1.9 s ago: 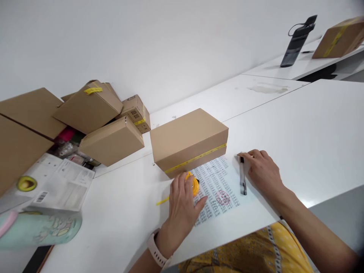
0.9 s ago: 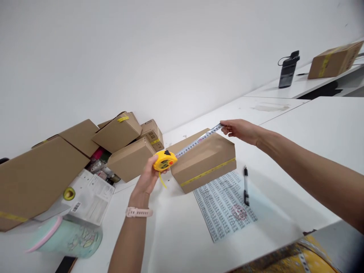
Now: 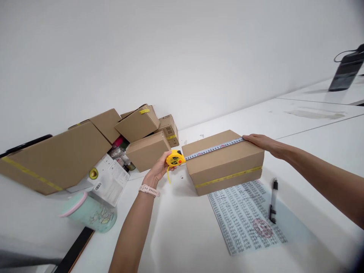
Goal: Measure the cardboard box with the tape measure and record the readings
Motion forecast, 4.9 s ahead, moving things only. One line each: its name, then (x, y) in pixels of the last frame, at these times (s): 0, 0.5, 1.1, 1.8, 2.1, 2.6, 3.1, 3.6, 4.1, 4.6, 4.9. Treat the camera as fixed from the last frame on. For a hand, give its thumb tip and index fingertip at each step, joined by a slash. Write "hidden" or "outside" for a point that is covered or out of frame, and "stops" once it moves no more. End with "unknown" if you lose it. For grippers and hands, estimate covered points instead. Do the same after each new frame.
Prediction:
yellow tape measure: (175, 159) (178, 163) (243, 193) (255, 189) (257, 191) (200, 203) (185, 171) (246, 214) (264, 223) (264, 222) (265, 228)
cardboard box with yellow tape stripe: (222, 161) (222, 161) (222, 161) (222, 161) (222, 161) (222, 161) (226, 153) stops
left hand: (173, 151)/(178, 155) (177, 159)/(182, 159) (241, 183)/(244, 182) (258, 174)/(255, 176) (259, 177)/(256, 178) (209, 205)/(194, 189) (188, 168)/(185, 162) (263, 223)/(242, 197) (278, 234)/(253, 202) (281, 241)/(252, 202) (285, 247)/(252, 205)
right hand: (241, 136)/(244, 144) (241, 131)/(245, 136) unknown

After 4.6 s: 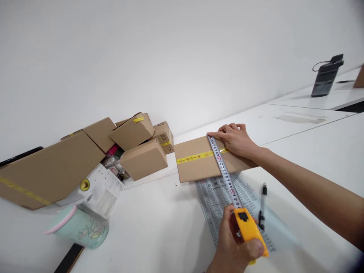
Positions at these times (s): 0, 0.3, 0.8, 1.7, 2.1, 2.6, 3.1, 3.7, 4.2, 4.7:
yellow tape measure: (250, 231) (249, 237) (176, 204) (177, 216) outside (245, 258) (208, 208) (205, 208) stops
cardboard box with yellow tape stripe: (213, 157) (214, 158) (211, 154) (201, 167) stops
black and clear pen: (262, 207) (262, 207) (262, 207) (262, 207) (262, 207) (262, 207) (255, 204) (287, 188) (280, 183) (280, 186)
left hand: (264, 250)/(241, 210) (264, 257)/(239, 214) (175, 202)/(174, 189) (188, 220)/(173, 199) outside outside/(222, 216) (210, 215)/(208, 193) (277, 257)/(267, 218) (279, 260)/(266, 215) (280, 261)/(262, 211)
right hand: (223, 135)/(208, 135) (223, 134)/(209, 131) (226, 142)/(235, 127) (252, 165)/(252, 153) (338, 174)/(302, 174) (264, 218)/(272, 233) (273, 194)/(274, 204) (255, 187)/(259, 193) (251, 189)/(261, 197) (253, 193)/(264, 200)

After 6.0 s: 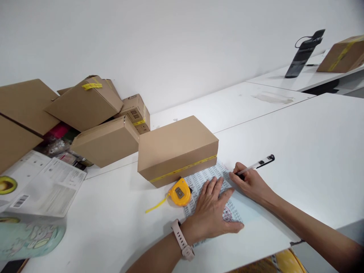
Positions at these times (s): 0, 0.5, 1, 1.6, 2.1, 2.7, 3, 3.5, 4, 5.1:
black and clear pen: (254, 165) (253, 164) (253, 164) (252, 164) (254, 164) (254, 164) (254, 164) (254, 163) (255, 163) (231, 183)
right hand: (229, 174)/(237, 179) (230, 175)/(237, 179) (230, 174)/(238, 179) (231, 174)/(238, 178) (231, 174)/(238, 177) (231, 174)/(238, 177) (231, 174)/(238, 177) (232, 174)/(238, 177) (232, 172)/(239, 177) (248, 170)/(233, 160)

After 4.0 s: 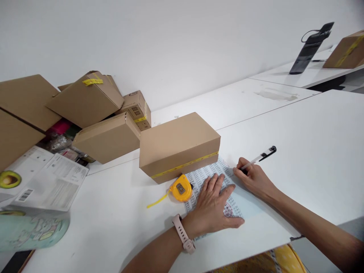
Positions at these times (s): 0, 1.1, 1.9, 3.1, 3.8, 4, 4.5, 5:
yellow tape measure: (181, 189) (185, 184) (179, 190) (127, 150) (139, 174) (188, 231) (202, 175) (204, 177)
black and clear pen: (257, 159) (231, 180) stops
left hand: (246, 227)/(235, 187) (205, 204)/(199, 187) (177, 206)/(176, 176) (114, 145)/(126, 146) (120, 199)/(137, 165) outside/(190, 221) (192, 180)/(201, 172) (195, 182)/(203, 172)
right hand: (233, 169)/(240, 173) (250, 167)/(234, 157) (199, 171)/(198, 190) (198, 120)/(204, 130) (200, 104)/(208, 112) (183, 101)/(195, 110) (179, 112)/(177, 114) (175, 119)/(175, 123)

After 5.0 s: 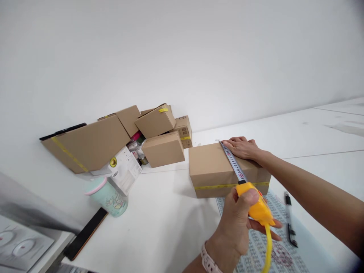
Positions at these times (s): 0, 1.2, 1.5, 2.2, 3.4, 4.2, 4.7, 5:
yellow tape measure: (255, 202) (189, 177) (196, 176) (263, 246) (261, 246) outside outside (233, 217)
cardboard box with yellow tape stripe: (229, 168) (241, 167) (230, 159) (231, 158) (232, 160) (245, 187) stops
left hand: (256, 191)/(258, 192) (193, 177)/(192, 165) (208, 179)/(197, 164) (283, 267)/(254, 221) outside/(244, 219) unknown
right hand: (224, 141)/(221, 144) (262, 138)/(265, 141) (246, 132)/(247, 138) (246, 135)/(230, 130) (242, 137)/(227, 132) (321, 199)/(304, 177) outside (299, 253)/(286, 236)

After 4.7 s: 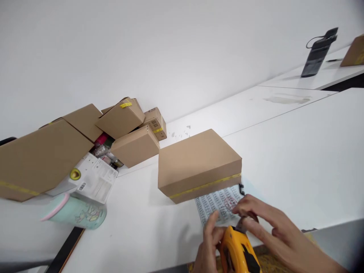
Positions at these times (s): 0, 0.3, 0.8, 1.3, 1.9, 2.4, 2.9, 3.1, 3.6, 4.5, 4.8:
yellow tape measure: (239, 252) (191, 192) (197, 158) (185, 127) (184, 135) stops
cardboard box with yellow tape stripe: (200, 165) (200, 165) (196, 145) (198, 141) (195, 143) stops
black and clear pen: (241, 187) (241, 187) (241, 187) (241, 187) (243, 168) (247, 155) (226, 160) (231, 156) (231, 159) stops
left hand: (237, 264)/(213, 217) (202, 200)/(178, 182) (199, 161)/(202, 151) (192, 134)/(187, 117) (225, 176)/(225, 167) (240, 205)/(226, 171) (238, 202)/(228, 176) (237, 200)/(229, 178) stops
right hand: (248, 218)/(236, 216) (244, 200)/(237, 191) (242, 202)/(235, 192) (246, 200)/(239, 193) (244, 171)/(240, 166) (273, 154)/(263, 160) (234, 173)/(236, 174) (235, 171)/(242, 179) (234, 175)/(241, 180) (233, 177)/(245, 184) (233, 178)/(245, 184)

